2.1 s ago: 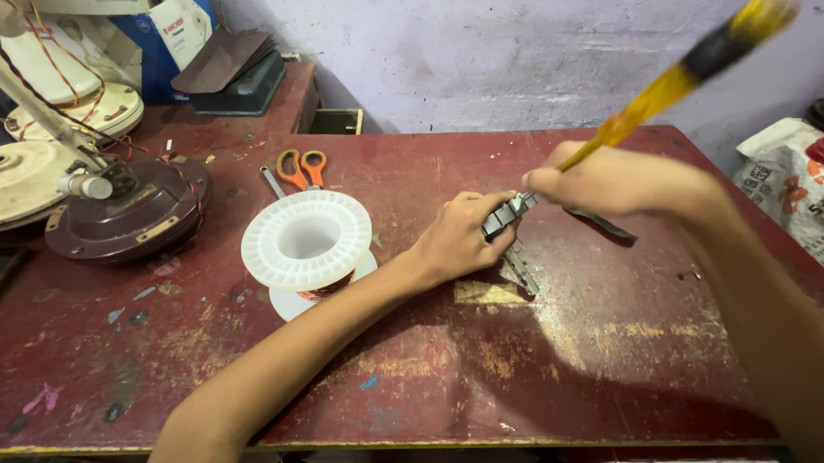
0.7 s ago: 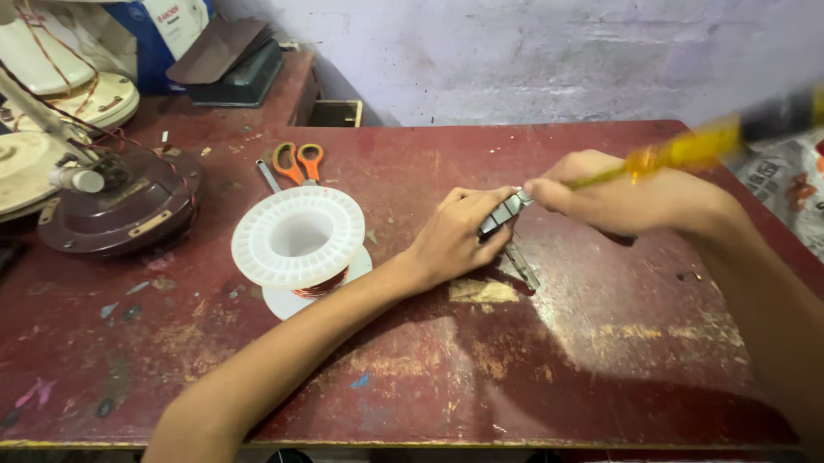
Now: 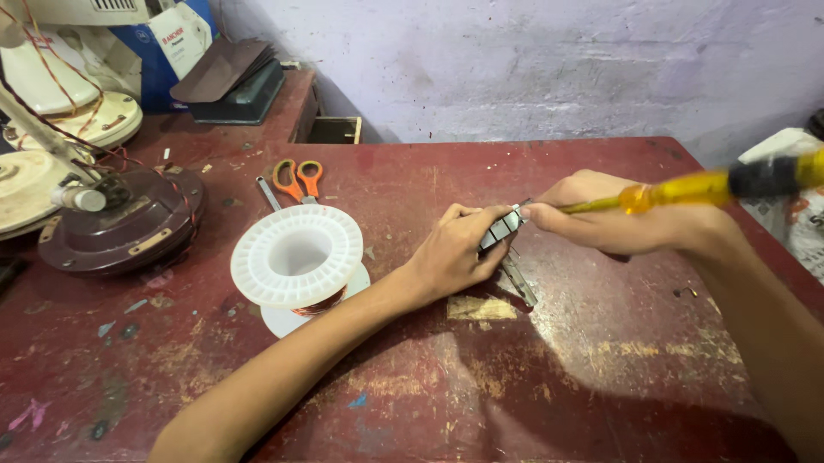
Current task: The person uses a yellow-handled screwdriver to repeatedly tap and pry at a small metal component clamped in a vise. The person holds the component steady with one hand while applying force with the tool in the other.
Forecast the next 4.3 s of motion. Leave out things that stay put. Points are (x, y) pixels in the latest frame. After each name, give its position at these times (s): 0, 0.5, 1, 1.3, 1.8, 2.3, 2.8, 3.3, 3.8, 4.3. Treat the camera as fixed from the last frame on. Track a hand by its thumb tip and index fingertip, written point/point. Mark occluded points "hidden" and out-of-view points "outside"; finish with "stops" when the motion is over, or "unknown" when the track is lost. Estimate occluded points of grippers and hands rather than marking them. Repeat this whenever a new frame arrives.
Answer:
yellow-handled screwdriver: (635, 199) (649, 181) (638, 209) (636, 192) (623, 201) (623, 223) (641, 194) (663, 156) (655, 165) (617, 220)
left hand: (507, 244)/(515, 205) (510, 245)/(515, 209) (511, 245)/(516, 211) (512, 244)/(514, 209) (507, 248)/(510, 217) (512, 246)/(509, 215) (508, 247)/(503, 221) (504, 250)/(503, 211) stops
right hand: (529, 215)/(573, 235) (535, 212)/(589, 228) (531, 224)/(570, 240) (531, 214)/(581, 233) (531, 220)/(578, 235) (534, 226)/(576, 239) (538, 214)/(579, 234) (543, 195)/(582, 224) (534, 203)/(572, 226) (525, 216)/(561, 234)

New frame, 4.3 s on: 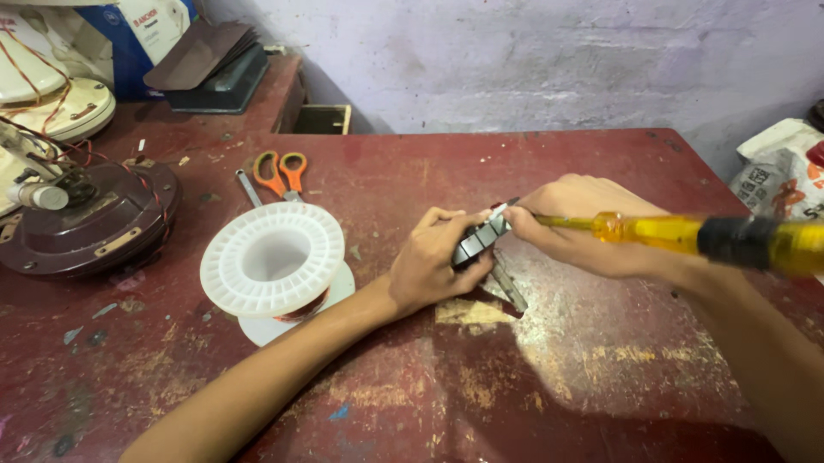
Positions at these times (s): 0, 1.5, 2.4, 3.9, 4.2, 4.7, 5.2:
yellow-handled screwdriver: (609, 228) (646, 221) (643, 155) (641, 160) (632, 152) (647, 155) (629, 172)
metal motor stator with shaft: (480, 238) (501, 228) stops
left hand: (489, 257)/(486, 217) (512, 233)/(502, 231) (511, 237)/(498, 235) stops
right hand: (513, 222)/(550, 242) (520, 221)/(573, 230) (524, 200)/(564, 233) (531, 189)/(577, 219) (529, 188)/(573, 214) (526, 191)/(573, 220) (525, 196)/(574, 223)

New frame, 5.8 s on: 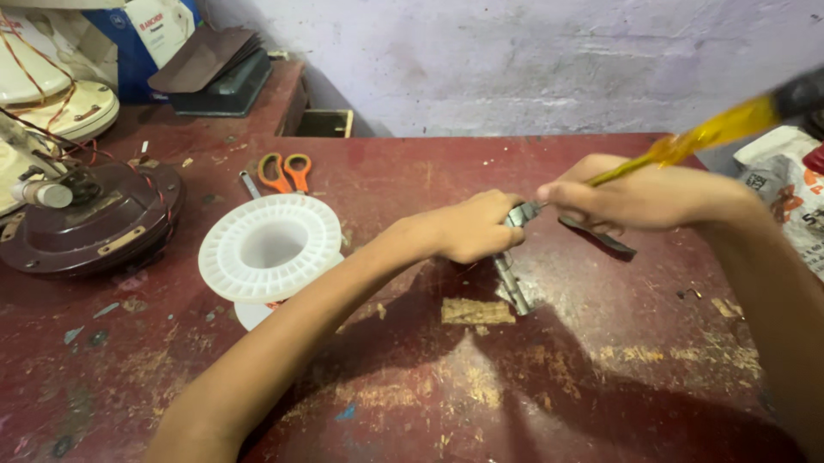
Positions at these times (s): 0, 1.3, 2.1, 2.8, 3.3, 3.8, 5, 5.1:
yellow-handled screwdriver: (667, 150) (703, 254) (660, 330) (557, 225) (519, 265) stops
metal motor stator with shaft: (512, 221) (503, 207) (478, 247) stops
dark sandpaper strip: (601, 238) (601, 238) (601, 238) (586, 232) (577, 228) (552, 214) (524, 253) (525, 246)
left hand: (518, 235)/(508, 234) (511, 217)/(507, 179) (473, 271)/(485, 218) (475, 270)/(481, 228) stops
right hand: (539, 202)/(593, 224) (554, 186)/(567, 229) (526, 237)/(534, 272) (586, 255)/(591, 267) (571, 244)/(577, 218) (541, 212)/(540, 201) (528, 244)/(505, 236) (529, 239)/(507, 232)

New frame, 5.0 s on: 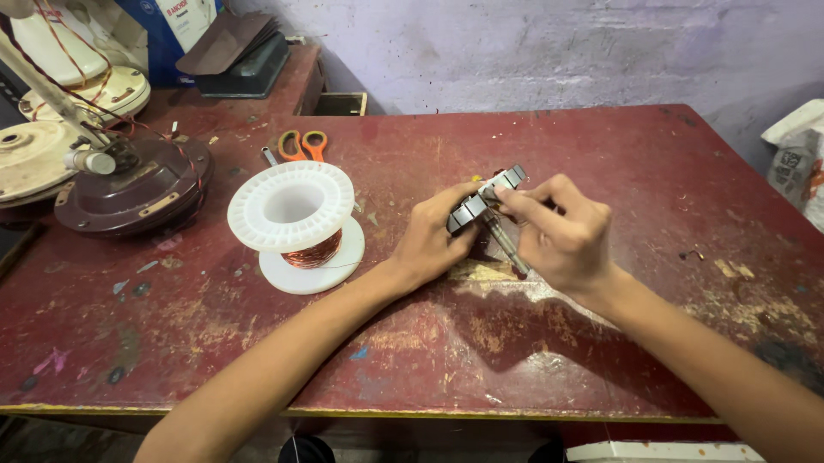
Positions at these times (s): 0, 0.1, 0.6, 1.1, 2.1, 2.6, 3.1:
dark sandpaper strip: (525, 199) (527, 193) (549, 182) (537, 190) (539, 200) (527, 196) (512, 190)
right hand: (531, 193)/(508, 184) (531, 189)/(510, 181) (533, 178)/(528, 166) (527, 177)/(524, 164) (525, 185)/(511, 174) (527, 199)/(496, 187) (537, 203)/(513, 184)

